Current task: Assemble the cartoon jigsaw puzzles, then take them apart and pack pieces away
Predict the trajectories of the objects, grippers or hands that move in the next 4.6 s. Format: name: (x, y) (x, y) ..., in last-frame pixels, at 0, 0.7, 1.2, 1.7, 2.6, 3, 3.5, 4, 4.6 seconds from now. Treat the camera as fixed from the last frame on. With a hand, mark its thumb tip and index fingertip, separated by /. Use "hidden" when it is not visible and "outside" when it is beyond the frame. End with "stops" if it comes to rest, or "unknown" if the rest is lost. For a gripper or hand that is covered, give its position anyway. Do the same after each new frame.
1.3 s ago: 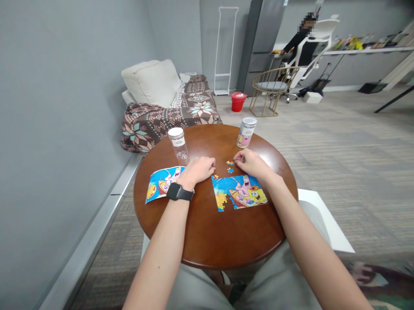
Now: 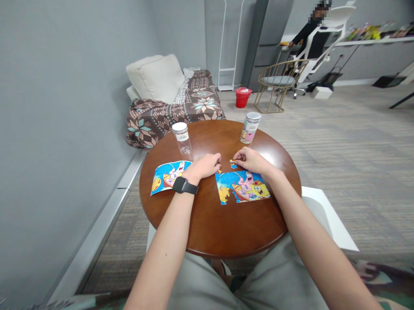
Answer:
yellow puzzle piece: (232, 161) (230, 160) (226, 164) (228, 180) (230, 190) (232, 193) (230, 192) (231, 193) hidden
left hand: (218, 165)/(219, 165) (220, 165)/(220, 166) (219, 166)/(220, 166) (219, 166)/(220, 167) (220, 166)/(221, 167) (220, 167)/(220, 167) (224, 169)/(221, 167) (228, 183)/(219, 173) (221, 168)/(215, 168)
right hand: (234, 162)/(234, 161) (233, 162)/(231, 161) (227, 167)/(225, 165) (229, 179)/(227, 179) (230, 187)/(228, 187) (231, 190)/(229, 191) (231, 177)/(231, 180) (239, 203)/(230, 199) (239, 204)/(229, 197)

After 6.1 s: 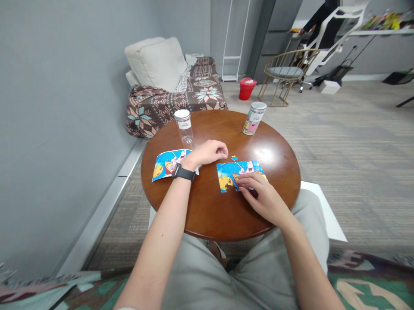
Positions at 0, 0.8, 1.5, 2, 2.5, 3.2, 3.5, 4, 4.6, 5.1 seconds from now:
orange and blue puzzle piece: (226, 158) (232, 172) (235, 185) (234, 189) (227, 192) (227, 190) (227, 189) (228, 188) (227, 190) hidden
left hand: (225, 157)/(225, 158) (233, 172)/(232, 170) (235, 190)/(234, 184) (230, 162)/(222, 163) (228, 163)/(224, 165) (226, 163)/(223, 165) (227, 163)/(222, 166) (227, 180)/(215, 174) (221, 190)/(216, 181) (221, 191)/(216, 181)
right hand: (242, 188)/(235, 184) (243, 187)/(239, 187) (242, 193)/(233, 192) (241, 192)/(233, 193) (232, 195)/(226, 198) (233, 191)/(228, 194) (233, 191)/(227, 193) (234, 189)/(228, 192) (233, 191)/(226, 193) (232, 195)/(224, 194)

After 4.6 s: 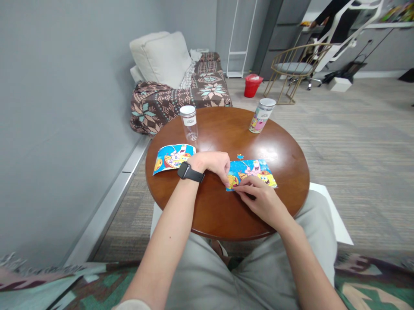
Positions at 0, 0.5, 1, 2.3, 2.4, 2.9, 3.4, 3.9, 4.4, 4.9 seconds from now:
blue puzzle piece: (240, 157) (240, 157) (240, 157) (240, 156) (239, 156) (236, 154) (253, 168) (244, 178) (240, 187) (239, 188)
left hand: (226, 189)/(221, 180) (226, 190)/(221, 180) (228, 190)/(222, 180) (238, 157)/(241, 156) (237, 158)/(241, 156) (236, 157)/(239, 154) (251, 179)/(251, 164) (247, 182)/(237, 174) (236, 190)/(233, 174) (237, 189)/(233, 175)
right hand: (239, 190)/(231, 192) (237, 194)/(229, 193) (238, 193)/(232, 195) (245, 183)/(241, 182) (245, 183)/(241, 181) (246, 182)/(243, 180) (251, 176)/(252, 175) (248, 182)/(245, 182) (243, 185)/(238, 188) (252, 189)/(237, 189)

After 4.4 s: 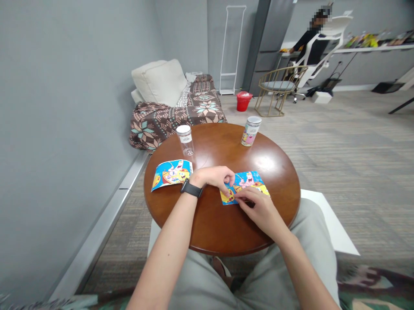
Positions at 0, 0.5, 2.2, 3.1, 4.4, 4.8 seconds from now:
cartoon jigsaw puzzle: (244, 187) (244, 187) (239, 187) (237, 188) (229, 192) (230, 192)
cartoon reference picture sheet: (173, 173) (173, 173) hidden (192, 173) (196, 164) (197, 163)
right hand: (239, 198)/(234, 200) (247, 200)/(233, 202) (241, 193)/(239, 184) (235, 197)/(233, 183) (212, 210)/(203, 195) (220, 144)/(217, 138)

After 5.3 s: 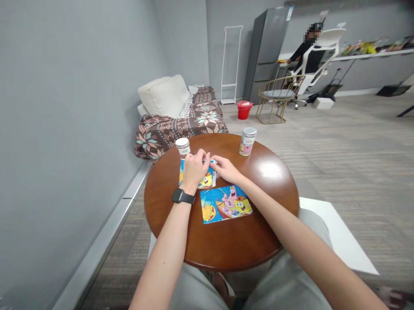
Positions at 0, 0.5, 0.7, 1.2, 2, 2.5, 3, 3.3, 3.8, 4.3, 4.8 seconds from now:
cartoon reference picture sheet: (198, 174) (211, 169) (212, 168) (214, 167) (215, 168) (214, 168) (214, 167) (217, 168) (219, 167) (221, 160) (217, 162)
left hand: (209, 154)/(207, 159) (193, 151)/(192, 158) (195, 149)/(193, 154) (209, 159)/(202, 158) (204, 161)/(205, 155) (211, 163)/(200, 158) (203, 169)/(200, 158) (206, 162)/(207, 152) (209, 164)/(204, 153) (211, 163)/(209, 156) (209, 164)/(203, 154)
right hand: (209, 164)/(207, 165) (217, 157)/(218, 155) (220, 155)/(220, 153) (220, 156)/(223, 153) (223, 155)/(224, 155) (221, 158)/(223, 154) (222, 160)/(224, 151) (222, 152)/(224, 153) (224, 151)/(225, 154) (232, 146)/(232, 149) (227, 157)/(228, 150)

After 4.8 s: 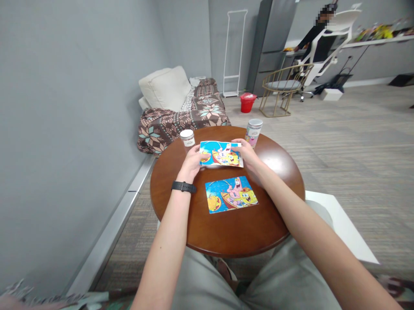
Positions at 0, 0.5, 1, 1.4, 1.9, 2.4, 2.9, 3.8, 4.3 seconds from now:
cartoon jigsaw puzzle: (231, 195) (231, 195) (231, 195) (231, 194) (231, 192) (230, 188) (231, 187) (231, 186) (230, 178)
left hand: (213, 155)/(207, 146) (210, 157)/(202, 141) (214, 154)/(210, 150) (224, 193)/(224, 178) (222, 195)/(225, 178) (222, 190)/(221, 174) (223, 190)/(222, 174) (224, 186)/(223, 178) (224, 172)/(224, 170)
right hand: (231, 149)/(232, 143) (237, 150)/(237, 144) (240, 150)/(239, 143) (238, 150)/(235, 144) (236, 148)/(233, 148) (235, 149)/(232, 149) (234, 149)/(231, 150) (234, 150)/(230, 149) (223, 156)/(223, 158)

